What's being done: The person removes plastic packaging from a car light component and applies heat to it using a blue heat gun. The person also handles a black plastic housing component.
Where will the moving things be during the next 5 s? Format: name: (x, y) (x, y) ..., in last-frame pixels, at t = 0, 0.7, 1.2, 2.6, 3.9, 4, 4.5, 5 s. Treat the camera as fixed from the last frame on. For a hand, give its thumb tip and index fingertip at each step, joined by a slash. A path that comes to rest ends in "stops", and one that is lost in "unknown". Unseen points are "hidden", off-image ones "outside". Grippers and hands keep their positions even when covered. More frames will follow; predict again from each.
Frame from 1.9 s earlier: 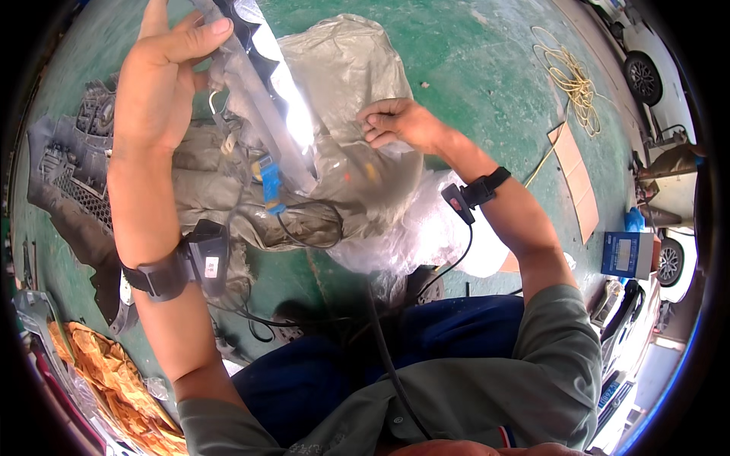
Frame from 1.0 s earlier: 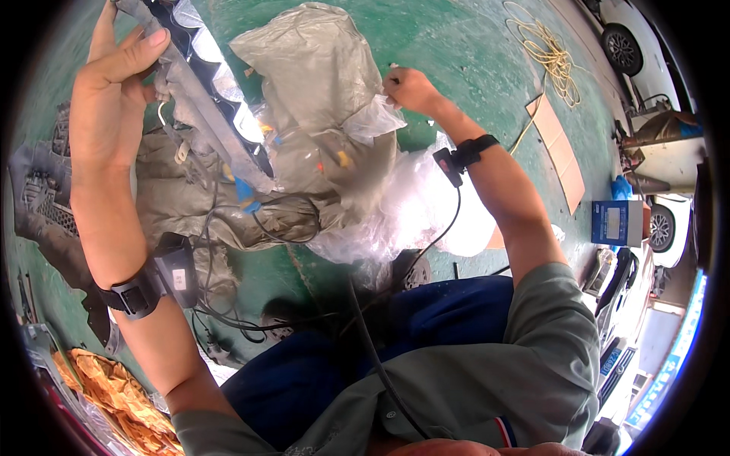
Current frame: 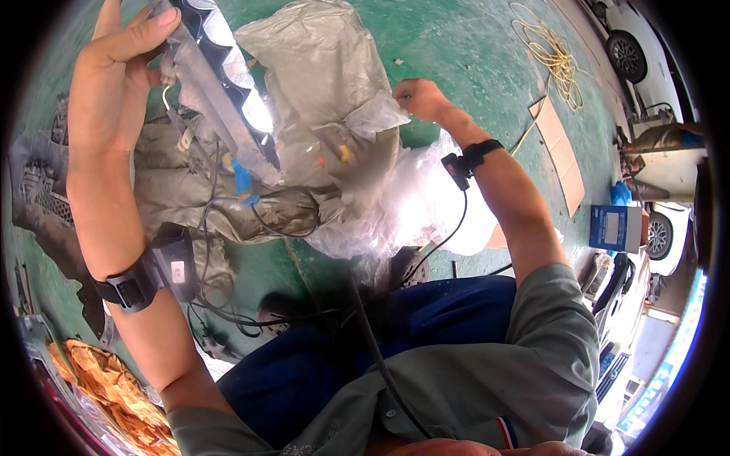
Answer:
long gray and chrome car light: (218, 83) (222, 82) (222, 81) (219, 88) (332, 195) (332, 196) (325, 200) (325, 200)
left hand: (159, 17)/outside (163, 17)/outside (170, 11)/outside (156, 21)/outside (337, 183)/(312, 144) (337, 180)/(313, 145) (334, 122)/(330, 114) (328, 127)/(326, 126)
right hand: (402, 102)/(398, 98) (402, 103)/(393, 98) (400, 102)/(398, 99) (398, 105)/(394, 101) (352, 122)/(342, 117) (349, 126)/(339, 120) (342, 125)/(337, 117) (339, 129)/(333, 119)

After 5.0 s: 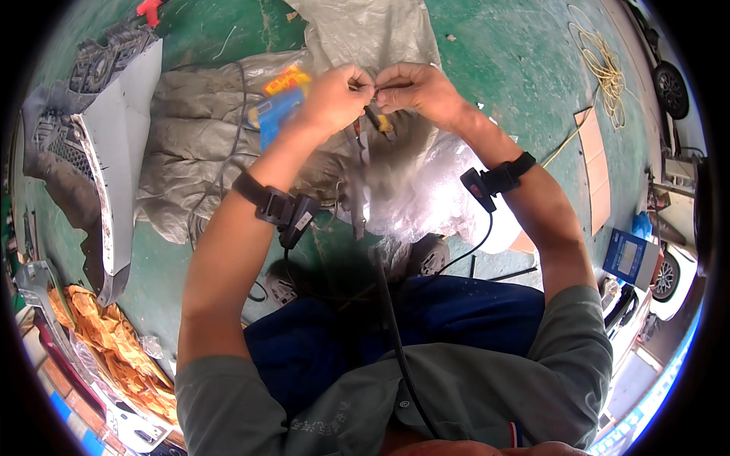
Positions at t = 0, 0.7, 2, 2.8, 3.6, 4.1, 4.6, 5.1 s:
left hand: (370, 94)/(368, 92) (371, 86)/(368, 79) (373, 78)/(375, 66) (373, 68)/(374, 67) (375, 65)/(372, 69) (373, 68)/(376, 73) (371, 64)/(375, 62) (373, 66)/(379, 60)
right hand: (383, 98)/(377, 86) (380, 90)/(378, 80) (388, 72)/(379, 66) (390, 72)/(387, 66) (391, 69)/(398, 67) (387, 77)/(387, 65) (390, 70)/(386, 60) (427, 36)/(418, 39)

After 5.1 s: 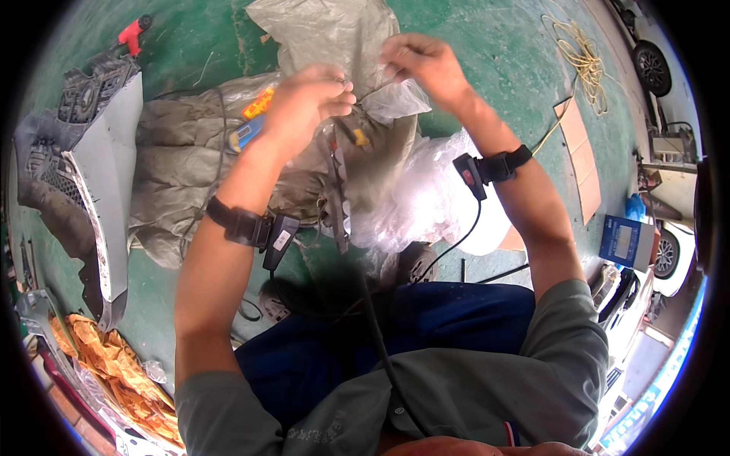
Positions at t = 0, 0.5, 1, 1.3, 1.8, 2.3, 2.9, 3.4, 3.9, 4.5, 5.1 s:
small clear plastic bag: (395, 103) (383, 106) (375, 111) (379, 112) (380, 111) (377, 122) (384, 118) (383, 109) (360, 101) (345, 109) (339, 113)
left hand: (339, 84)/(346, 77) (328, 86)/(343, 86) (308, 79)/(334, 87) (299, 72)/(327, 82) (288, 73)/(314, 83) (286, 73)/(307, 85) (291, 79)/(310, 89) (302, 79)/(322, 92) (330, 105)/(335, 123) (327, 104)/(334, 107) (324, 108)/(335, 112)
right hand: (391, 48)/(384, 51) (396, 104)/(395, 100) (384, 109)/(386, 108) (390, 110)/(386, 110) (392, 108)/(397, 107) (382, 120)/(385, 121) (381, 123)/(382, 122) (396, 113)/(398, 108) (366, 95)/(359, 92) (358, 97)/(352, 103) (366, 89)/(362, 91)

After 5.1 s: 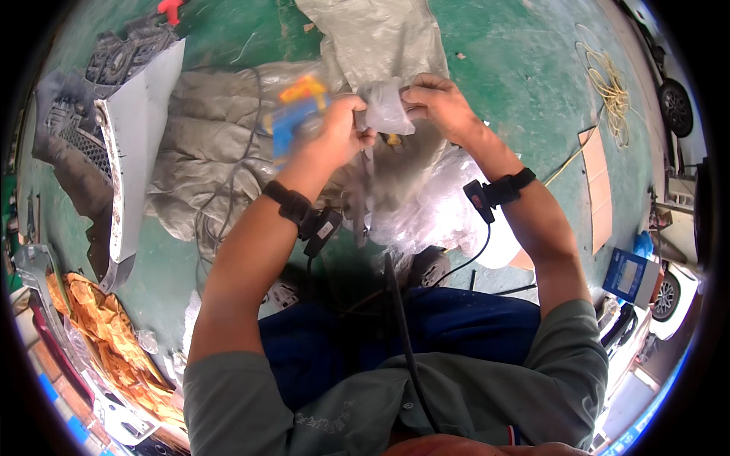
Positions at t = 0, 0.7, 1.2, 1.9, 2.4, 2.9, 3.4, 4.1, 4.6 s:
small clear plastic bag: (386, 107) (406, 109) (428, 104) (434, 122) (419, 107) (417, 117) (404, 111) (403, 119) (388, 114)
left hand: (363, 102)/(373, 108) (387, 95)/(409, 99) (387, 110)/(394, 115) (427, 120)/(428, 116) (424, 96)/(428, 77) (423, 90)/(425, 81) (405, 77)/(406, 69) (392, 96)/(392, 89) (377, 75)/(376, 71)
right hand: (407, 90)/(402, 91) (447, 89)/(434, 89) (446, 108)/(447, 111) (438, 111)/(439, 117) (460, 84)/(439, 84) (440, 81)/(414, 75) (429, 85)/(411, 76) (405, 89)/(387, 82) (385, 75)/(370, 75)

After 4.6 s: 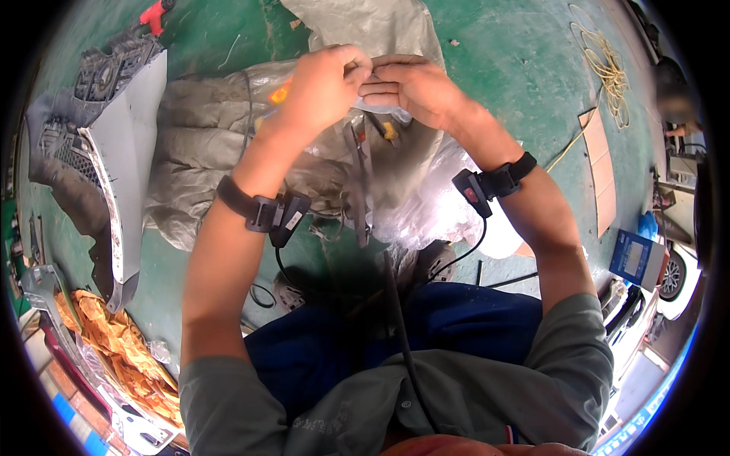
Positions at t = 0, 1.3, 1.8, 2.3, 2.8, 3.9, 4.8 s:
small clear plastic bag: (383, 109) (381, 99) (389, 94) (409, 100) (422, 115) (400, 99) (386, 83)
left hand: (368, 70)/(367, 65) (375, 63)/(377, 63) (352, 103)/(358, 89) (408, 117)/(413, 107) (412, 132)/(426, 123) (366, 51)/(383, 66) (289, 124)/(284, 96)
right hand: (377, 69)/(362, 70) (399, 62)/(384, 66) (437, 80)/(417, 66) (426, 83)/(411, 82) (429, 107)/(419, 108) (389, 74)/(387, 68) (412, 78)/(406, 75)

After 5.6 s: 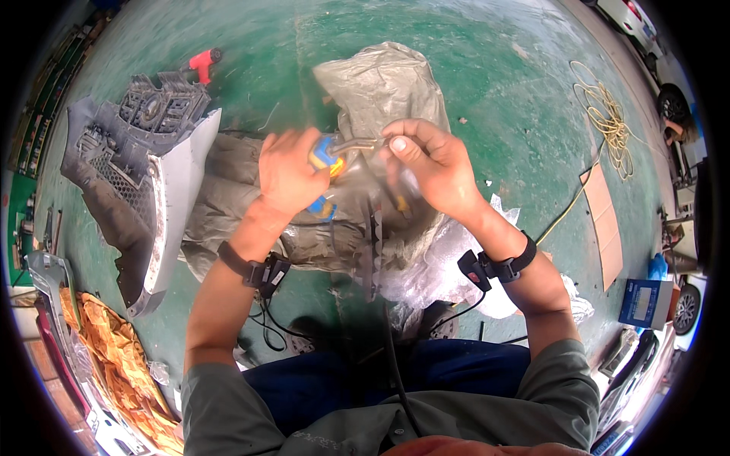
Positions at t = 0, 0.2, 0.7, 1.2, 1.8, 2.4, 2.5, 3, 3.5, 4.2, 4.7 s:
long gray and chrome car light: (373, 245) (373, 245) (373, 245) (373, 245) (373, 245) (373, 245) (373, 245) (375, 228) (320, 163) (175, 111) (49, 68)
blue heat gun: (317, 160) (317, 160) (323, 159) (332, 158) (337, 209) (396, 171) (400, 168) (417, 155) (407, 148) (412, 184) (508, 100)
left hand: (319, 162)/(318, 144) (333, 162)/(317, 146) (330, 160)/(320, 144) (325, 161)/(324, 144) (363, 117)/(326, 110) (362, 153)/(352, 162) (371, 171)/(359, 179) (385, 215)/(375, 205) (341, 134)/(331, 133) (268, 43)/(266, 43) outside
right hand: (394, 142)/(383, 136) (392, 142)/(382, 135) (393, 140)/(385, 134) (394, 142)/(393, 134) (344, 219)/(356, 161) (394, 191)/(404, 160) (401, 188)/(410, 158) (407, 189)/(414, 144) (400, 210)/(408, 135) (421, 258)/(402, 163) (471, 208)/(451, 134)

